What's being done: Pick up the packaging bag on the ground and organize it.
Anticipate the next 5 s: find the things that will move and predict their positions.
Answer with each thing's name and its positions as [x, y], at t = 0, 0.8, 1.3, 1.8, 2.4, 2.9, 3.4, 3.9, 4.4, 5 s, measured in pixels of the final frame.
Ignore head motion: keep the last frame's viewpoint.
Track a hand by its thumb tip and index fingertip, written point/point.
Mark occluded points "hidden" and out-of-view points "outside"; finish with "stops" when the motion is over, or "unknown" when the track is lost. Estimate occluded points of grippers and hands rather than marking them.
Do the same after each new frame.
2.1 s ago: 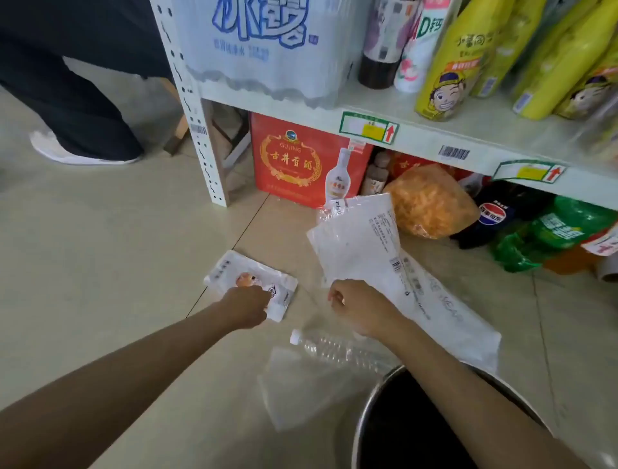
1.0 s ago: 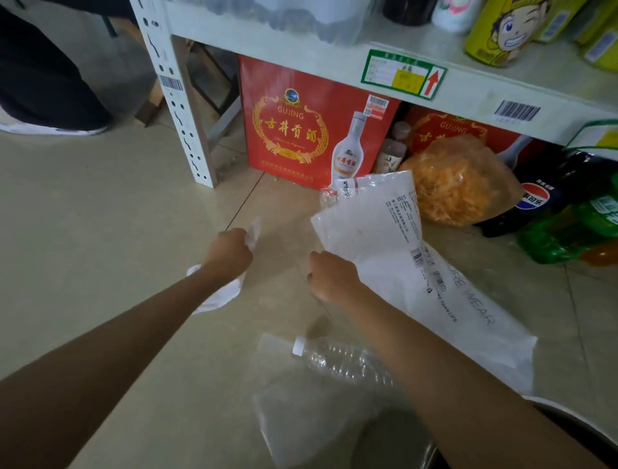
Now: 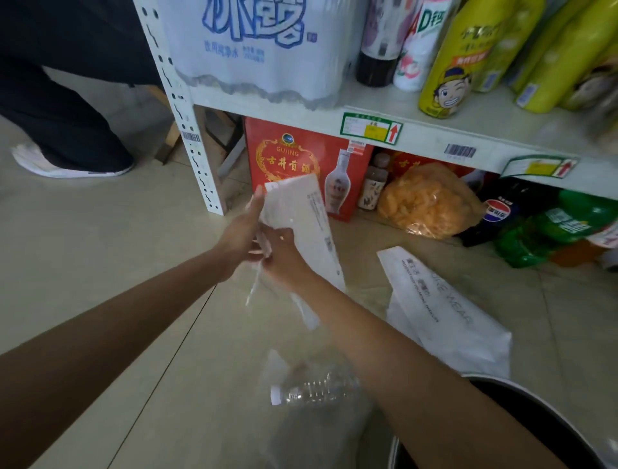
white packaging bag with barcode: [304, 232] [350, 262] [381, 264] [402, 261] hidden hidden hidden hidden hidden hidden
white PURE WEAR bag: [446, 314] [448, 308] [455, 316] [506, 311] [378, 244] [358, 260] [360, 270] [394, 295] [378, 294] [395, 290]
small frosted plastic bag: hidden hidden hidden hidden [436, 331] [420, 333] [420, 320] [411, 212] [372, 230] [378, 251]
clear plastic bag: hidden hidden hidden hidden hidden [531, 290] [531, 290] [531, 290] [531, 290] [474, 297]
left hand: [269, 193]/[283, 224] [304, 254]/[308, 258] [333, 245]/[332, 247] [384, 224]/[384, 237] [338, 176]/[336, 183] [307, 212]/[314, 205] [306, 220]/[307, 218] [357, 187]/[351, 201] [335, 200]/[328, 206] [337, 223]/[341, 215]
right hand: [274, 255]/[256, 224] [427, 325]/[418, 297] [442, 337]/[436, 337] [426, 204]/[433, 231] [366, 184]/[339, 185] [404, 336]/[387, 322] [392, 342]/[397, 346] [363, 217]/[352, 194] [387, 270]/[372, 261] [410, 323]/[418, 309]

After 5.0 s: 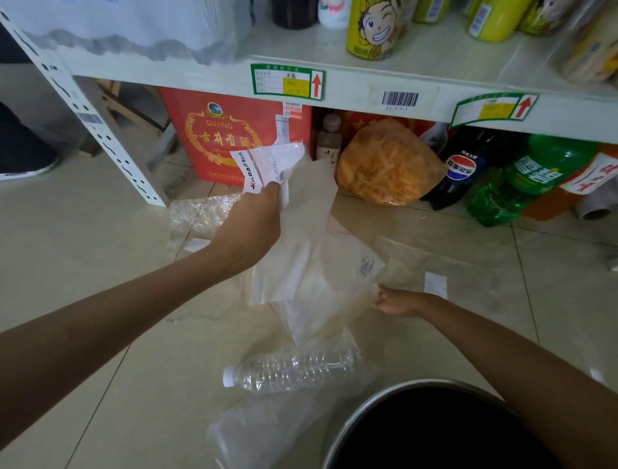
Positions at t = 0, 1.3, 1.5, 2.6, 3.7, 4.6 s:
white PURE WEAR bag: [328, 278] [35, 302] outside hidden hidden hidden
plain translucent plastic bag: [270, 425] [270, 425] [270, 425] [270, 425] [270, 425] [71, 435]
left hand: [263, 205]/[270, 195] outside outside outside/[8, 196] outside outside
right hand: [373, 301]/[383, 285] [210, 244]/[212, 252] [204, 296]/[213, 294] [85, 224]/[96, 223] outside outside

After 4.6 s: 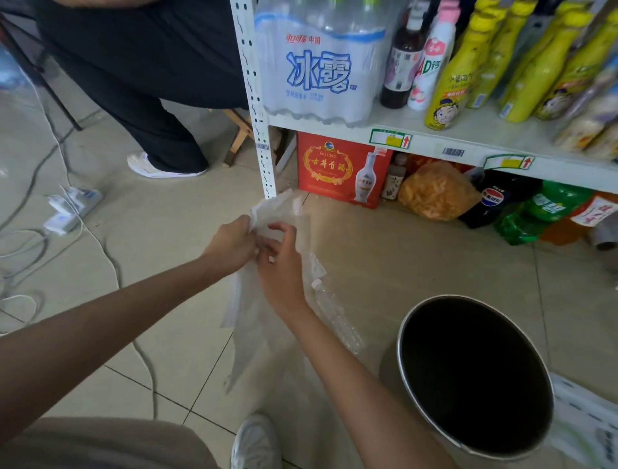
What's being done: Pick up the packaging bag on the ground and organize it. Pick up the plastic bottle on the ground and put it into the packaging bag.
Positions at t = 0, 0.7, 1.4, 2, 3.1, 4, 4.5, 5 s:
plain translucent plastic bag: [270, 300] [267, 263] [491, 272] [501, 290] hidden hidden hidden hidden
white bag with green print: [585, 425] [585, 425] [585, 425] [542, 381] [516, 198] [263, 233] [273, 244] [299, 216]
clear plastic bottle: [336, 315] [336, 315] [336, 315] [336, 315] [336, 315] [330, 311] [323, 270] [318, 199]
left hand: [259, 231]/[254, 237] [250, 213]/[256, 210] [538, 247]/[554, 233] [502, 265]/[518, 250] [454, 206]/[457, 215] [234, 213]/[237, 207] [249, 225]/[252, 220] [277, 201]/[284, 193]
right hand: [262, 246]/[269, 227] [293, 267]/[287, 245] [612, 340]/[602, 333] [496, 393]/[497, 393] [447, 215]/[452, 211] [334, 344]/[333, 332] [309, 291]/[310, 282] [279, 240]/[332, 181]

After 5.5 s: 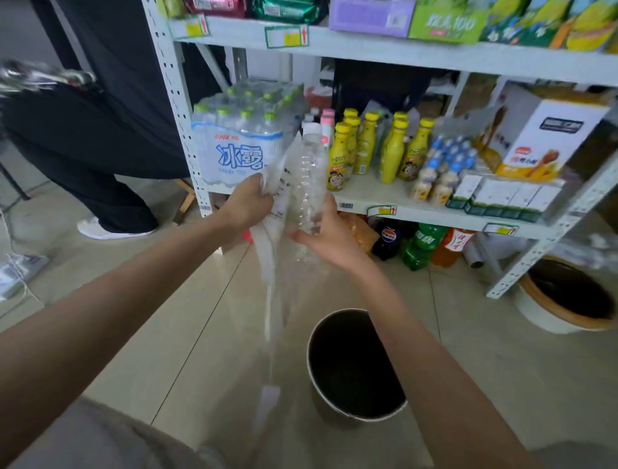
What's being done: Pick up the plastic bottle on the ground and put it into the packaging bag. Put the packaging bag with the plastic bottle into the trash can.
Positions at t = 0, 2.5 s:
white bag with green print: [277, 208] [358, 384]
left hand: [266, 200]/[274, 195] [340, 399]/[331, 391]
right hand: [284, 229]/[324, 188] [346, 404]/[356, 393]

